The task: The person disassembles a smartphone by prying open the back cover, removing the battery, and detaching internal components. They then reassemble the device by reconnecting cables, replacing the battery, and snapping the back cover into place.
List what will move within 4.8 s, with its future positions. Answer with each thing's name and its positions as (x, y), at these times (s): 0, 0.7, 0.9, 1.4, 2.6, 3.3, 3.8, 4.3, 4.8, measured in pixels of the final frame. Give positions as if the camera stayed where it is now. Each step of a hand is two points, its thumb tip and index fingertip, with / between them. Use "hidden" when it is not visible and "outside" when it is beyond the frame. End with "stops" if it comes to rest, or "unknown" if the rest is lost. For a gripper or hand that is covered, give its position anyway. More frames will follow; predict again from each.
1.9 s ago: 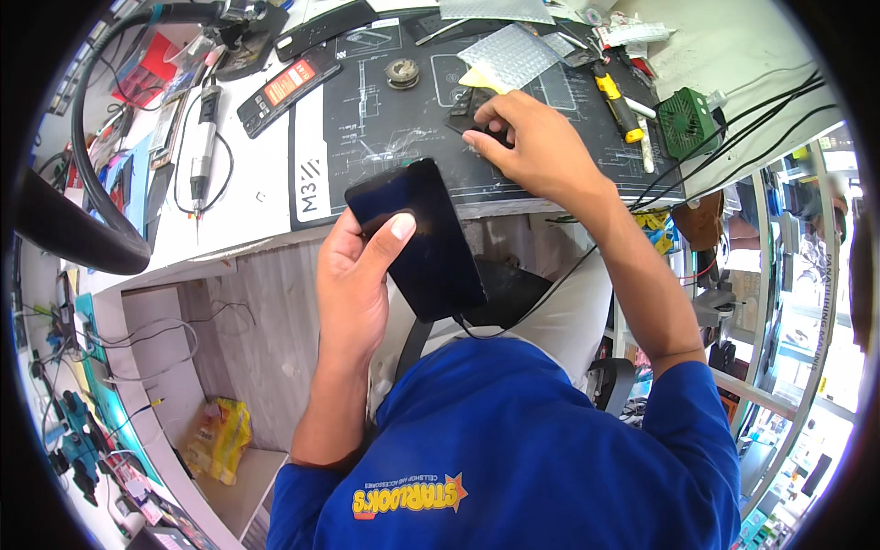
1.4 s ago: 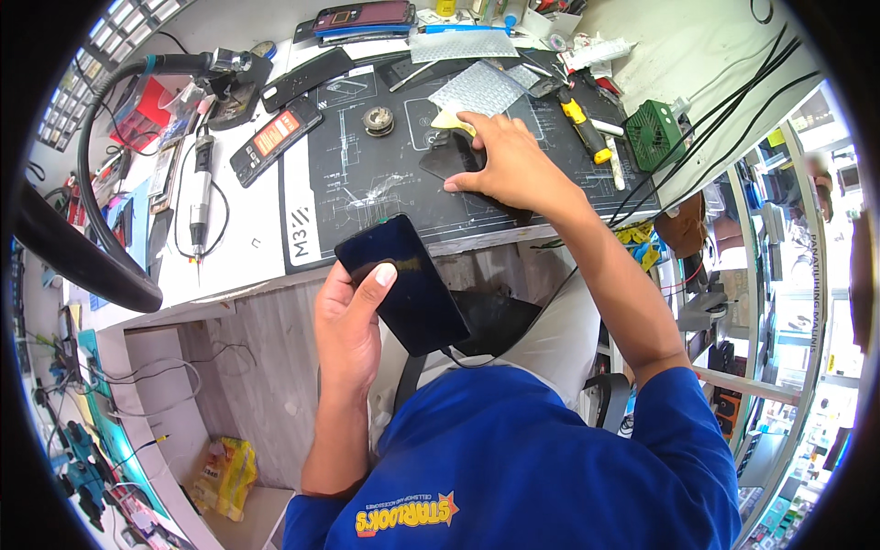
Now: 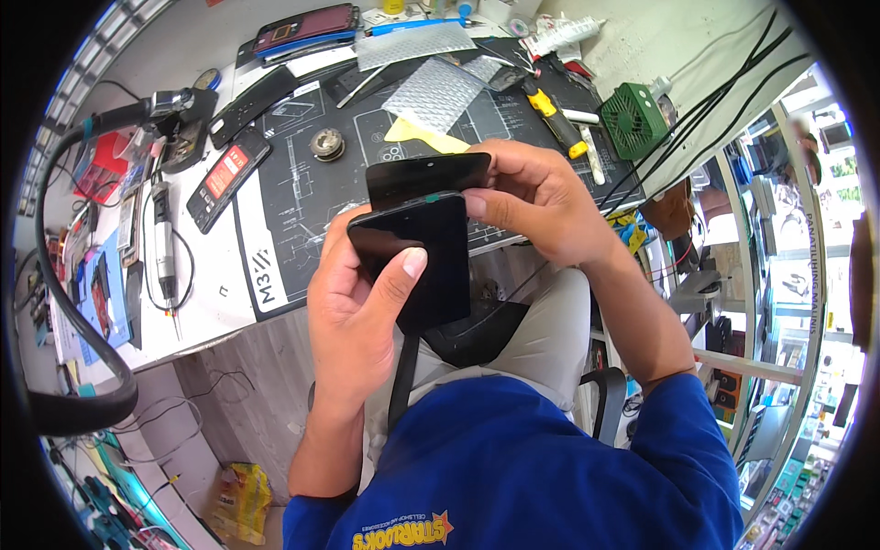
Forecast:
black smartphone with open back: (418, 261) (433, 259) (433, 260) (429, 265) (375, 266) (463, 307) (537, 352) (482, 336) (452, 326)
black phone screen panel: (429, 184) (425, 191) (424, 193) (418, 191) (419, 153) stops
thin black wire piece: hidden hidden hidden (494, 146) (429, 66) (656, 202) (608, 236) (574, 258) (500, 228)
black charging cable: hidden (489, 314) (491, 316) (489, 326) (483, 359) (552, 376) (567, 420) (534, 424) (524, 421)
left hand: (414, 256)/(409, 224) (429, 263)/(415, 226) (430, 268)/(414, 227) (425, 265)/(410, 229) (351, 239)/(344, 208) (445, 298)/(420, 240) (542, 352)/(527, 304) (478, 318)/(464, 280) (427, 311)/(415, 267)
right hand: (464, 202)/(450, 188) (513, 164)/(512, 175) (523, 163)/(527, 180) (530, 153)/(535, 162) (454, 69)/(453, 65) (668, 220)/(699, 217) (638, 281)/(637, 280) (598, 270)/(590, 261) (518, 240)/(513, 235)

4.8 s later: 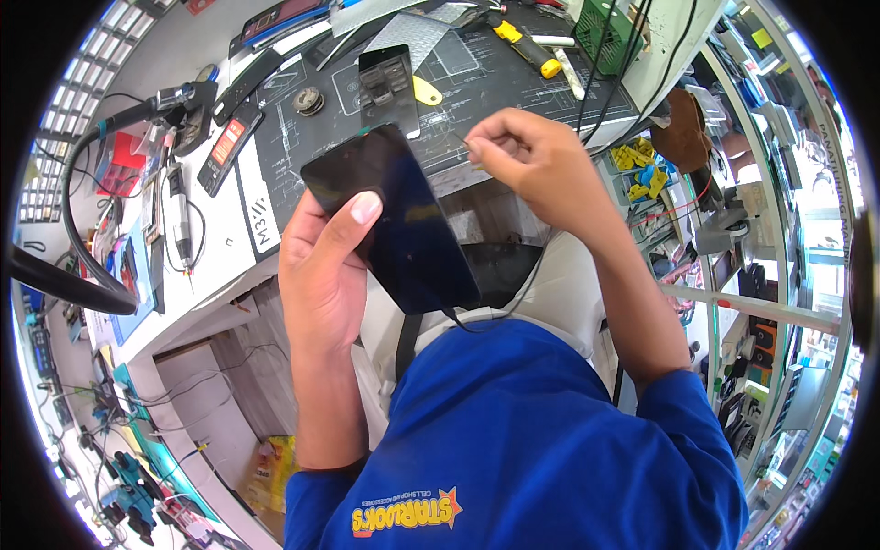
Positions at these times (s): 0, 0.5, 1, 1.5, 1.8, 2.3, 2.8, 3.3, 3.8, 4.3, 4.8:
black smartphone with open back: (396, 220) (366, 238) (382, 237) (395, 243) (396, 257) (431, 244) (422, 255) (428, 255) (436, 257) (418, 250) (419, 251)
black charging cable: (488, 329) (470, 335) (477, 327) (500, 338) (511, 347) (530, 363) (519, 372) stops
left hand: (361, 200)/(358, 168) (323, 224)/(319, 192) (339, 225)/(341, 187) (349, 227)/(349, 195) (348, 223)/(354, 201) (377, 206)/(385, 173) (357, 221)/(370, 169) (343, 209)/(384, 175) (348, 222)/(385, 173) (346, 219)/(371, 168) (364, 226)/(353, 157)
right hand: (479, 147)/(478, 146) (473, 129)/(474, 123) (431, 212)/(413, 210) (437, 247)/(423, 227) (430, 252)/(417, 234) (490, 232)/(467, 225) (477, 249)/(459, 241) (484, 252)/(466, 245) (488, 254)/(473, 249) (478, 251)/(464, 246) (480, 251)/(467, 249)

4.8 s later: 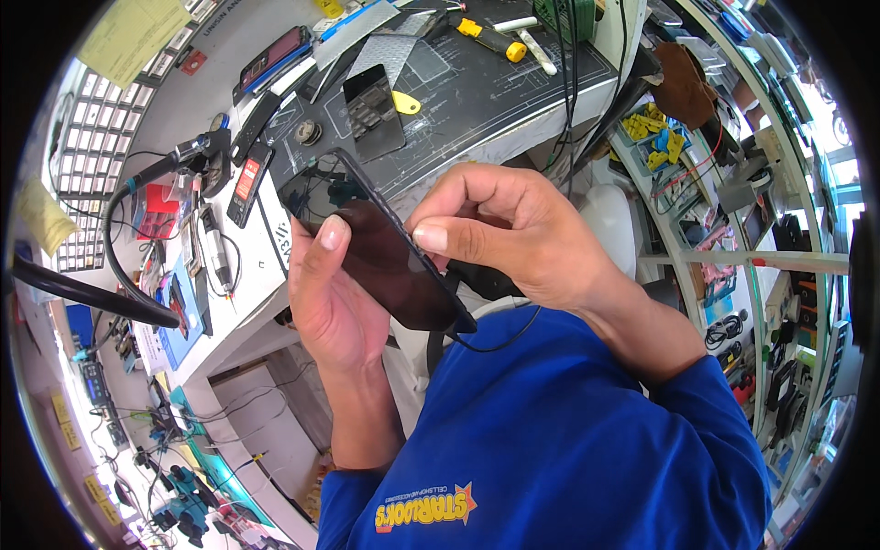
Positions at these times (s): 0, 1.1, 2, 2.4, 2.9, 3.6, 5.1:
black smartphone with open back: (377, 243) (381, 246) (378, 247) (374, 248) (374, 252) (374, 251) (364, 257)
black charging cable: (496, 348) (497, 348) (493, 350) (490, 353) (481, 359) (476, 362) (464, 363)
left hand: (327, 231)/(321, 178) (320, 231)/(336, 190) (328, 232)/(320, 179) (327, 224)/(330, 180) (329, 227)/(330, 179) (331, 229)/(335, 174) (320, 229)/(326, 183)

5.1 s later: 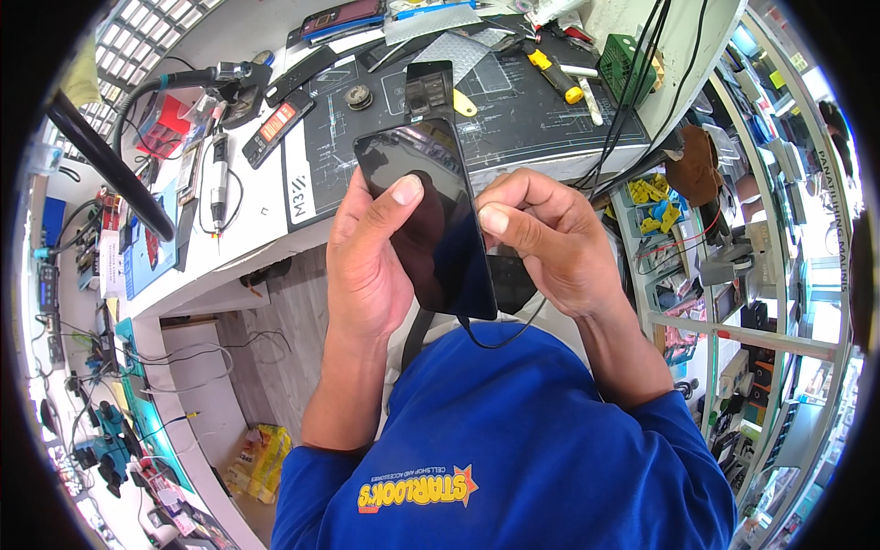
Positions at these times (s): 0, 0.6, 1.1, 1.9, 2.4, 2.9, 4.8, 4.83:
black smartphone with open back: (430, 221) (431, 222) (432, 225) (430, 217) (433, 211) (435, 233) (442, 288) (441, 287)
black charging cable: (499, 345) (499, 344) (501, 346) (513, 342) (517, 315) hidden hidden hidden
left hand: (403, 178)/(410, 141) (405, 184)/(411, 145) (407, 183)/(417, 151) (388, 184)/(404, 150) (402, 172)/(403, 148) (397, 244)/(383, 197) (438, 293)/(407, 264) (440, 296)/(409, 268)
right hand: (491, 216)/(485, 214) (493, 217)/(483, 215) (494, 218)/(485, 219) (491, 218)/(468, 202) (474, 240)/(467, 226) (490, 254)/(481, 222) (519, 264)/(496, 241) (518, 265)/(494, 241)

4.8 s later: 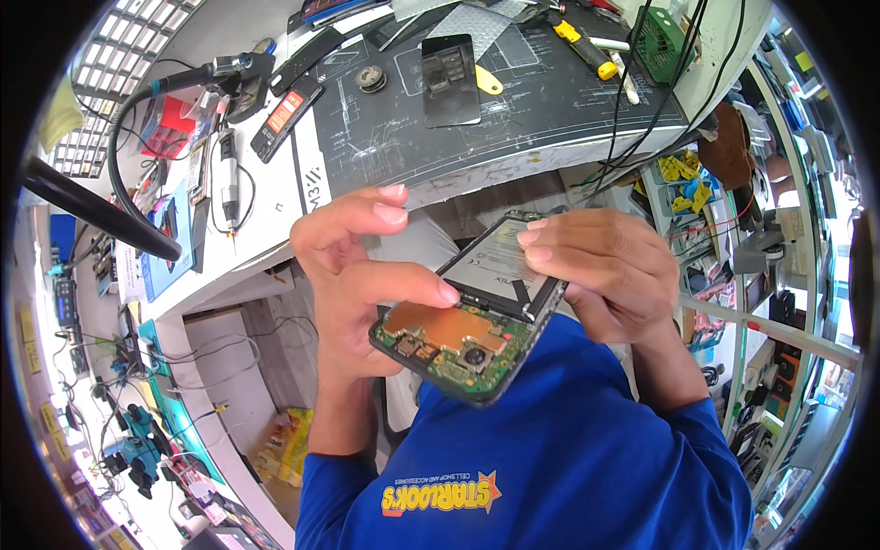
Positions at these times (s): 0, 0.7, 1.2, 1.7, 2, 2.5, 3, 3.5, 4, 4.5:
black smartphone with open back: (476, 304) (451, 208) (454, 205) (436, 227) (428, 233) (427, 229) (422, 237) (423, 240) (433, 238) (436, 239)
thin black wire piece: hidden hidden hidden (481, 210) (461, 216) hidden hidden hidden hidden hidden
black charging cable: hidden (552, 314) (556, 313) (549, 350) (542, 355) (546, 348) (541, 352) (547, 359) (549, 353) (555, 356)
left hand: (474, 312)/(440, 285) (408, 177)/(422, 138) (416, 171)/(426, 128) (364, 193)/(395, 145) (337, 199)/(370, 147) (330, 194)/(375, 136) (316, 206)/(378, 148) (311, 205)/(384, 140) (312, 204)/(386, 136) (341, 213)/(395, 143)
right hand: (559, 274)/(535, 252) (499, 237)/(483, 213) (507, 240)/(490, 220) (523, 223)/(493, 212) (495, 237)/(472, 230) (489, 208)/(465, 204) (481, 225)/(467, 232) (480, 233)/(464, 228) (486, 234)/(473, 232) (487, 236)/(483, 235)

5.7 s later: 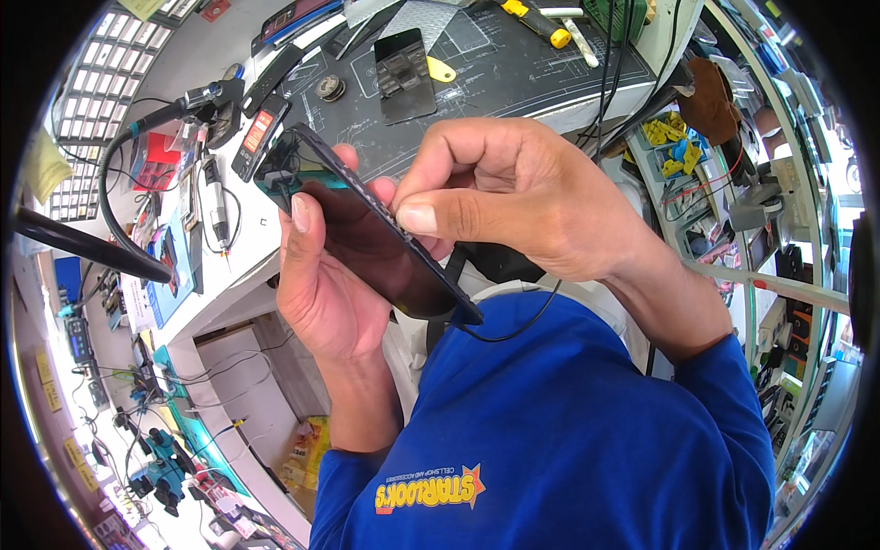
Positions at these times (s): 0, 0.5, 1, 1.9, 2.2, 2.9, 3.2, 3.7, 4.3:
black smartphone with open back: (366, 228) (367, 228) (366, 229) (362, 231) (361, 234) (367, 223) (359, 201) (369, 193) (364, 184)
black charging cable: (509, 337) (509, 338) (509, 339) (508, 342) (508, 345) (500, 337) (481, 306) (489, 298) (474, 283)
left hand: (262, 213)/(313, 143) (284, 216)/(314, 143) (281, 213)/(317, 152) (279, 208)/(315, 155) (297, 213)/(320, 159) (300, 201)/(321, 144) (304, 183)/(324, 132) (331, 199)/(334, 167) (352, 203)/(351, 167)

